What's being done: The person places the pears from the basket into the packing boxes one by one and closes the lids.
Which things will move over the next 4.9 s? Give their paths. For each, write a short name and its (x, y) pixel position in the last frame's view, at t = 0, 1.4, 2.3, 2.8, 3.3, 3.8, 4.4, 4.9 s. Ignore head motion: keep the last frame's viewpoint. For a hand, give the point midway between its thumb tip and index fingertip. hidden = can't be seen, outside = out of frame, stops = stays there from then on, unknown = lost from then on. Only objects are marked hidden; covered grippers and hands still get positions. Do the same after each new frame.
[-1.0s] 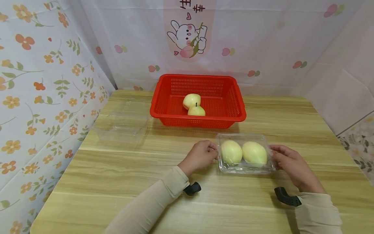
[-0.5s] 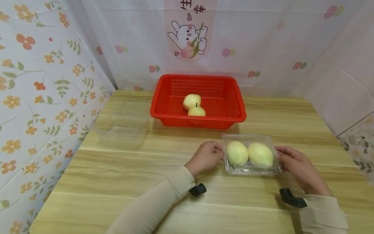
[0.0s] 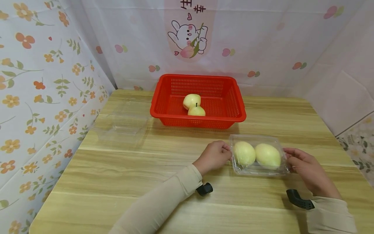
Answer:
closed clear plastic box with two pears: (258, 155) (270, 158) stops
left hand: (233, 154) (244, 158) (227, 149) (215, 142) (209, 146) (200, 148) (198, 148) (201, 155)
right hand: (287, 153) (299, 158) (301, 142) (288, 135) (273, 124) (257, 117) (250, 107) (247, 103)

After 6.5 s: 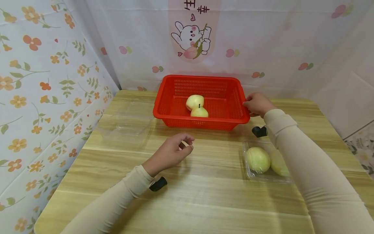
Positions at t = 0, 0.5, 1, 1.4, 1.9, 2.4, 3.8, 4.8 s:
left hand: (195, 146) (181, 140) (165, 132) (147, 125) (131, 118) (117, 113) (106, 119) (108, 129)

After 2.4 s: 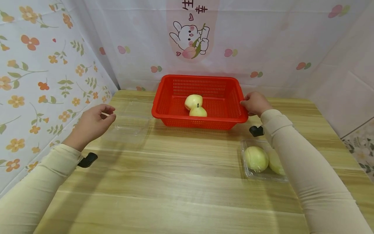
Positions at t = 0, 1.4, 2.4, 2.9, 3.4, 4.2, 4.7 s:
empty open clear plastic box: (126, 124) (126, 123) (129, 126) (131, 126) (132, 127) (131, 131) (130, 133)
left hand: (116, 112) (105, 119) (107, 128) (108, 129) (109, 129) (108, 134) (107, 137)

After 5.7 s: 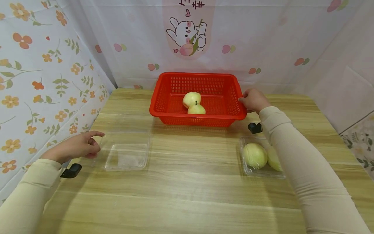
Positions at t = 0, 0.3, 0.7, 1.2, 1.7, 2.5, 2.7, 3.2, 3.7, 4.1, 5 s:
empty open clear plastic box: (126, 138) (127, 139) (128, 140) (130, 144) (131, 149) (137, 155) (139, 156) (145, 158) (154, 158) (163, 157) (179, 156)
left hand: (103, 142) (105, 141) (106, 143) (108, 148) (109, 151) (116, 155) (118, 155) (122, 157) (132, 156) (139, 157) (155, 156)

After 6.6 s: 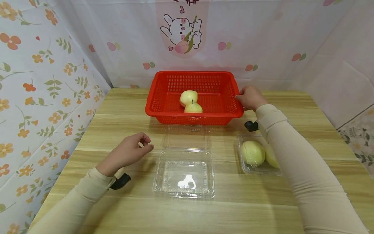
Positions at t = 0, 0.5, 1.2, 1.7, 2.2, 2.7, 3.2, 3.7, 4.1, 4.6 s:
left hand: (152, 146) (161, 135) (169, 118) (175, 106) (182, 99) (186, 92) (191, 92) (190, 95) (194, 98) (194, 99)

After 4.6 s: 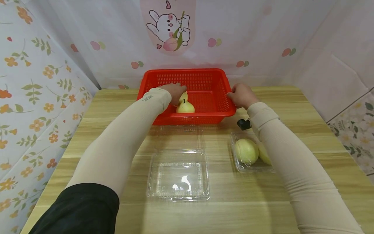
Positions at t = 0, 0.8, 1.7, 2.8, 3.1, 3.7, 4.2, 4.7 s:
pale yellow pear: (179, 98) (176, 101) (175, 95) (175, 90) (173, 88) (168, 89) (164, 98) (160, 106)
left hand: (185, 98) (182, 104) (182, 99) (182, 92) (181, 88) (176, 88) (170, 97) (166, 106)

